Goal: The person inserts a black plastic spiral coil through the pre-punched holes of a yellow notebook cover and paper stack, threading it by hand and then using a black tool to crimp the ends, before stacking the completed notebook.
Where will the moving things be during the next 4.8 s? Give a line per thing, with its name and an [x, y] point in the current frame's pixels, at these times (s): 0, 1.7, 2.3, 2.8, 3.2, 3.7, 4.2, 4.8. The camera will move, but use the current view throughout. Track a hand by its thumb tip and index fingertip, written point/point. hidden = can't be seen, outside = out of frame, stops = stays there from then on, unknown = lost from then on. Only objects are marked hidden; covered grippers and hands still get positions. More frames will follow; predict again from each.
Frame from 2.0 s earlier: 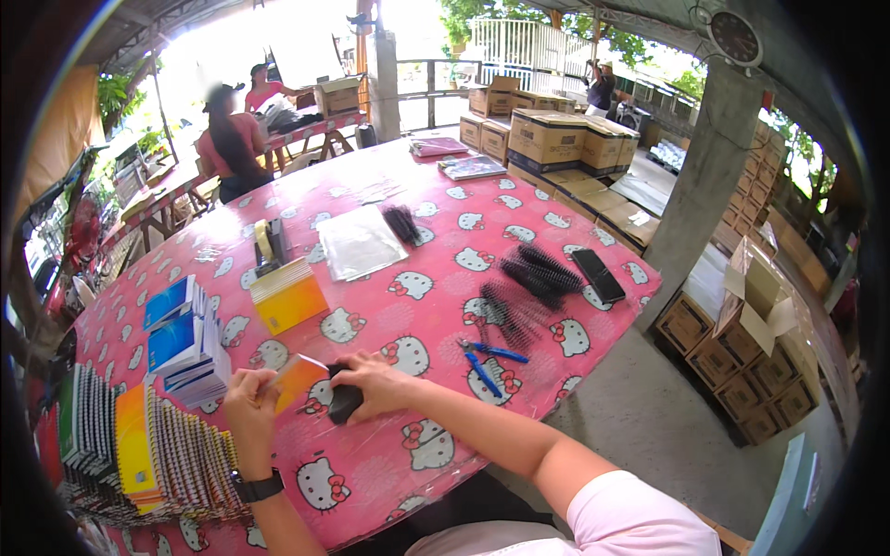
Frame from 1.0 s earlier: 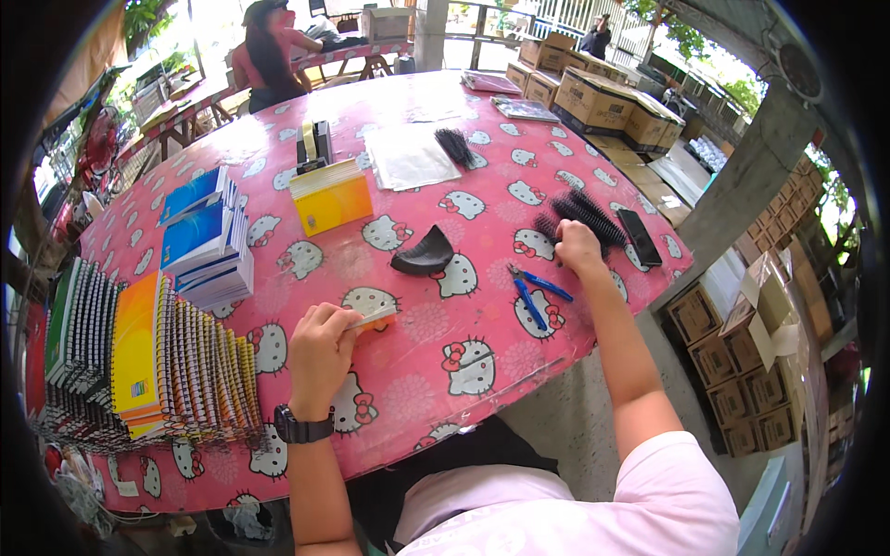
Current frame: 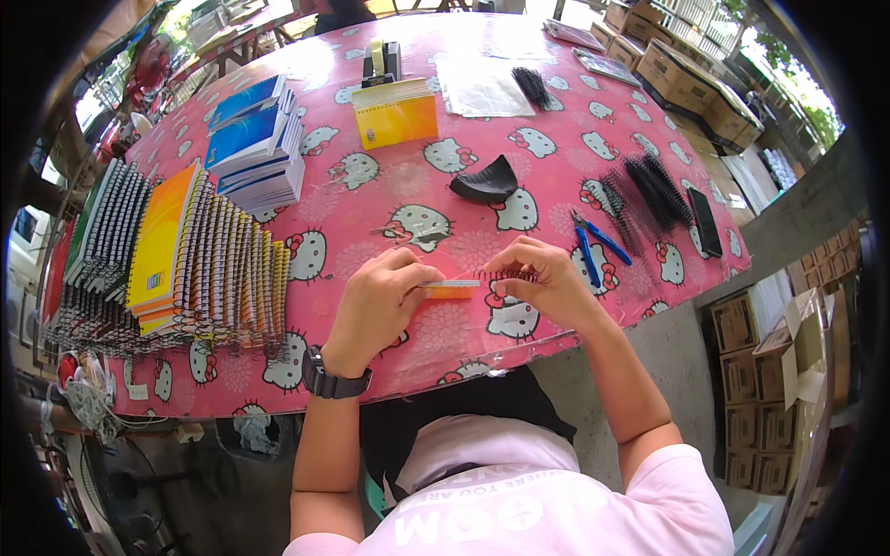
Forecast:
black curved rubber tool: [487, 182] [467, 186] [453, 211] [447, 254] [450, 256] [435, 260] [428, 243] [446, 225]
yellow notebook: [442, 289] [407, 284] [435, 291] [416, 283] [424, 279] [401, 277] [418, 294] [438, 286]
black spiral coil: [512, 275] [508, 301] [480, 282] [447, 267] [453, 273] [425, 289] [433, 288] [450, 260]
left hand: [422, 290]/[433, 276] [454, 296]/[446, 282] [445, 283]/[440, 272] [414, 282]/[401, 273] [422, 281]/[412, 240] [382, 266]/[362, 234] [371, 267]/[376, 252] [395, 262]/[399, 241]
right hand: [499, 286]/[490, 270] [448, 211]/[461, 179] [443, 221]/[444, 214] [452, 254]/[440, 252] [462, 243]/[446, 245] [441, 257]/[424, 253] [428, 248]/[422, 244] [444, 241]/[449, 202]

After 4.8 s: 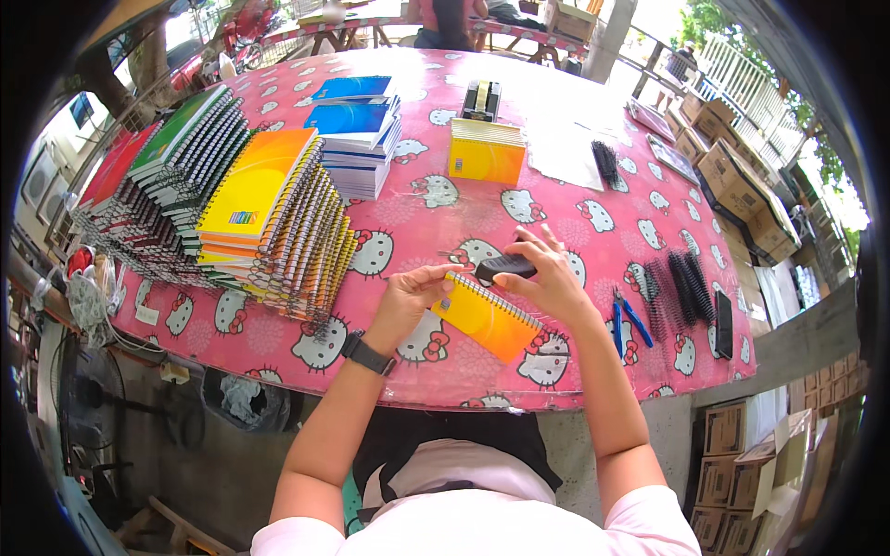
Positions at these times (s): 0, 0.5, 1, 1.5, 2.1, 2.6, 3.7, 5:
black curved rubber tool: [505, 267] [507, 259] [507, 259] [507, 259] [500, 273] [502, 274] [506, 266] [524, 252]
yellow notebook: [484, 318] [473, 329] [471, 337] [471, 344] [225, 163] [275, 166] stops
yellow notebook: [485, 160] [485, 160] [485, 160] [485, 160] [485, 160] [485, 160] [484, 159] [481, 314]
black spiral coil: [498, 299] [492, 301] [476, 298] [384, 238] [254, 158] hidden [279, 188] [279, 188]
left hand: [451, 286]/[460, 268] [458, 293]/[456, 279] [460, 305]/[458, 292] [471, 316]/[462, 301] [271, 84]/[274, 92] [303, 146]/[279, 92] [478, 139]/[479, 129] [487, 312]/[493, 304]
right hand: [498, 280]/[511, 247] [483, 304]/[481, 279] [469, 309]/[477, 287] [474, 310]/[481, 302] [491, 305]/[491, 268] [521, 248]/[525, 235] [508, 254]/[515, 243] [641, 289]/[645, 282]

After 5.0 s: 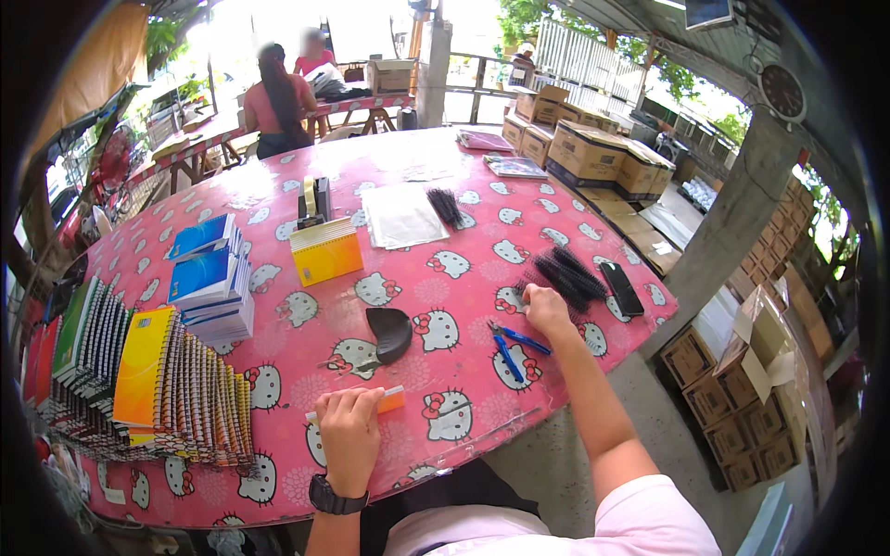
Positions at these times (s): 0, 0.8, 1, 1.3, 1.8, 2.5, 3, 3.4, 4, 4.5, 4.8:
black curved rubber tool: [389, 334] [389, 334] [389, 334] [389, 334] [389, 334] [390, 335] [370, 341] [420, 388] [396, 390] [376, 389] [363, 389]
yellow notebook: [375, 403] [369, 420] [372, 420] [373, 417] [364, 416] [365, 425] [361, 424] [369, 429] [365, 425] [376, 416] [377, 415]
black spiral coil: [528, 289] [421, 395] [421, 401] [420, 399] [416, 400] [443, 407] [456, 415] [452, 425] [407, 422] [393, 410] [386, 410]
left hand: [377, 401]/[378, 392] [389, 414]/[382, 406] [389, 412]/[384, 405] [388, 410]/[384, 402] [388, 410]/[383, 403] [405, 417]/[397, 404] [403, 415]/[394, 409] [385, 428]/[371, 420] [378, 426]/[345, 382] [363, 419]/[334, 410] [367, 417]/[338, 407]
right hand: [525, 305]/[527, 296] [414, 393]/[398, 375] [416, 399]/[392, 388] [412, 398]/[389, 392] [411, 408]/[398, 400] [390, 364]/[385, 337] [373, 374]/[360, 327] [427, 404]/[399, 397] [396, 412]/[388, 392] [384, 389]/[375, 388] [369, 395]/[360, 391]

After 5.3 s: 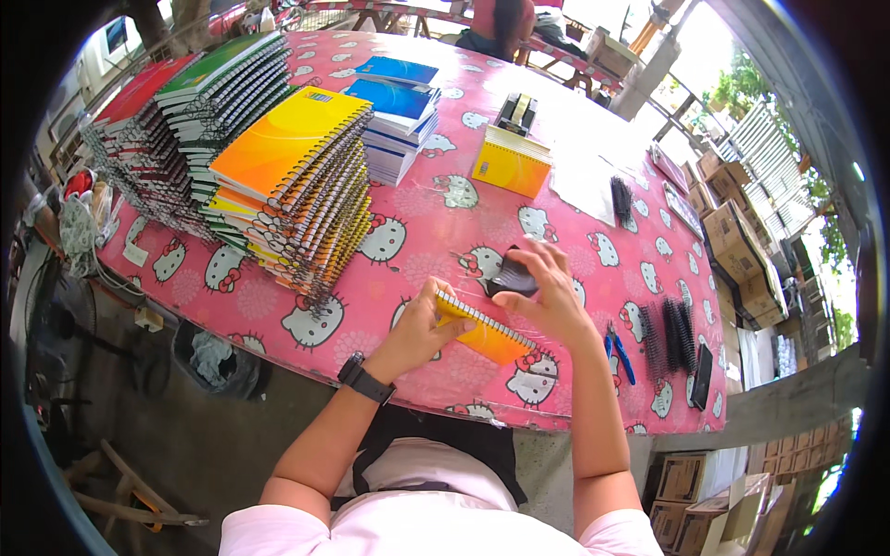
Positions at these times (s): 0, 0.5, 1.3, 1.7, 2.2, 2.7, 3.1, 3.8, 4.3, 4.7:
yellow notebook: [483, 334] [484, 353] [318, 206] [412, 203] [453, 98] [278, 135] stops
yellow notebook: [510, 170] [510, 170] [510, 170] [510, 170] [510, 170] [510, 170] [510, 170] [506, 172] [470, 296] [472, 319]
black spiral coil: [492, 322] [496, 320] [328, 156] [389, 105] [460, 59] [228, 128] [252, 119] hidden hidden hidden
left hand: [471, 322]/[449, 299] [475, 322]/[472, 310] [244, 156]/[232, 140] [293, 222]/[288, 204] [260, 272]/[220, 236] [282, 239]/[247, 197] [311, 226]/[279, 175] [506, 155]/[510, 148] [467, 289]/[470, 275] [465, 315]/[477, 304]
right hand: [490, 306]/[508, 258] [480, 325]/[491, 308] [495, 305]/[515, 239] [367, 255]/[424, 206] [462, 125]/[467, 98] [278, 232]/[295, 163] [524, 235]/[520, 231] [510, 240]/[509, 244] [578, 249]/[574, 245] [629, 324]/[641, 319]

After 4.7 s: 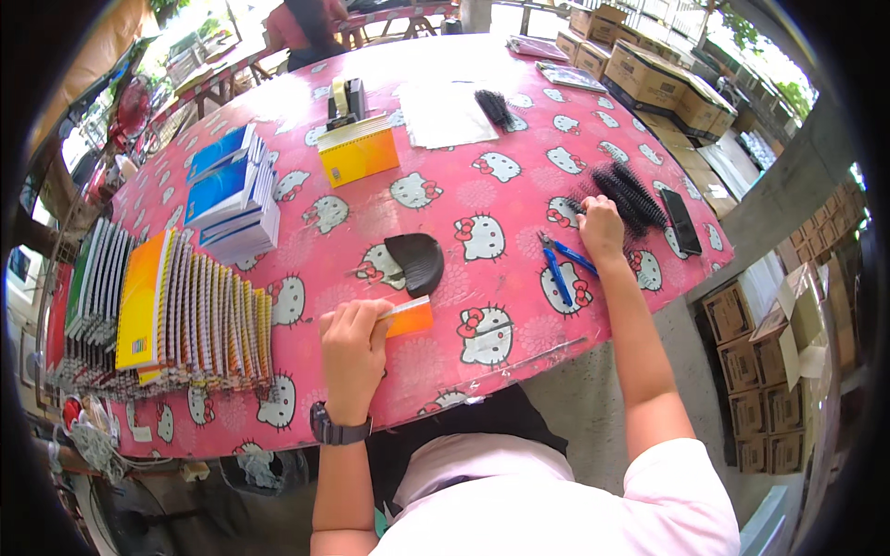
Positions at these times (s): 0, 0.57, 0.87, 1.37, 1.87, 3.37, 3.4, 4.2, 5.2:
yellow notebook: [400, 318] [408, 329] [410, 331] [409, 329] [409, 333] [416, 335] [415, 334] [405, 338] [403, 345]
black spiral coil: hidden hidden [593, 227] [614, 256] [462, 308] [456, 312] [455, 312] [445, 317] [488, 332]
left hand: [386, 323]/[388, 308] [394, 333]/[408, 320] [393, 334]/[404, 322] [392, 334]/[402, 319] [400, 333]/[405, 315] [407, 334]/[409, 316] [407, 333]/[409, 316] [423, 334]/[419, 310] [435, 338]/[422, 328]
right hand: [577, 218]/[585, 207] [580, 205]/[585, 189] [577, 230]/[587, 212] [596, 206]/[596, 200] [447, 308]/[436, 298] [458, 320]/[445, 304] [458, 322]/[447, 306] [435, 320]/[405, 291] [414, 298]/[400, 259]

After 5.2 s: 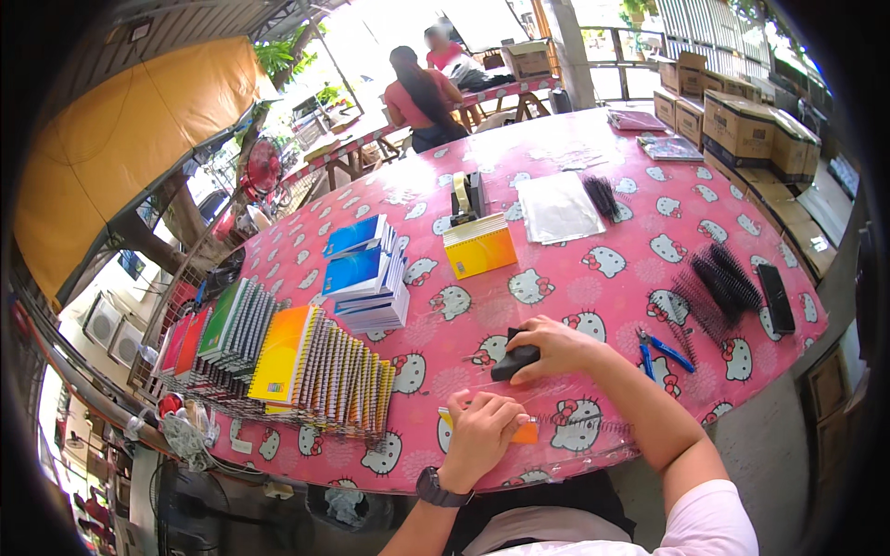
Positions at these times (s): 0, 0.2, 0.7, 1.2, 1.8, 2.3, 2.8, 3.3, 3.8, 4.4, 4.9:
black curved rubber tool: [515, 357] [534, 367] [534, 395] [519, 394] [482, 406] [515, 371] [501, 381] stops
yellow notebook: [501, 425] [493, 431] [491, 428] [491, 426] [496, 423] [501, 427] [477, 448] [470, 464] [464, 473] [451, 457] [271, 349]
black spiral coil: [577, 421] [556, 425] [551, 428] [526, 425] [505, 420] [505, 417] [468, 424] [457, 435] [449, 437] [464, 425] [298, 350]
left hand: [530, 422]/[520, 412] [509, 431]/[497, 420] [510, 434]/[497, 412] [490, 427]/[461, 390] [457, 418]/[451, 397] [458, 418]/[457, 400] [461, 432]/[456, 424] [458, 438]/[448, 436] [444, 445]/[433, 446] [443, 432]/[401, 420] [247, 332]/[216, 306]
right hand: [519, 385]/[512, 349] [543, 370]/[532, 359] [534, 410]/[536, 388] [516, 406]/[524, 389] [489, 414]/[487, 399] [502, 398]/[497, 352] [457, 432]/[467, 417] [458, 436]/[464, 427] [445, 449]/[448, 435] [457, 422]/[456, 416] [472, 398]/[468, 368]

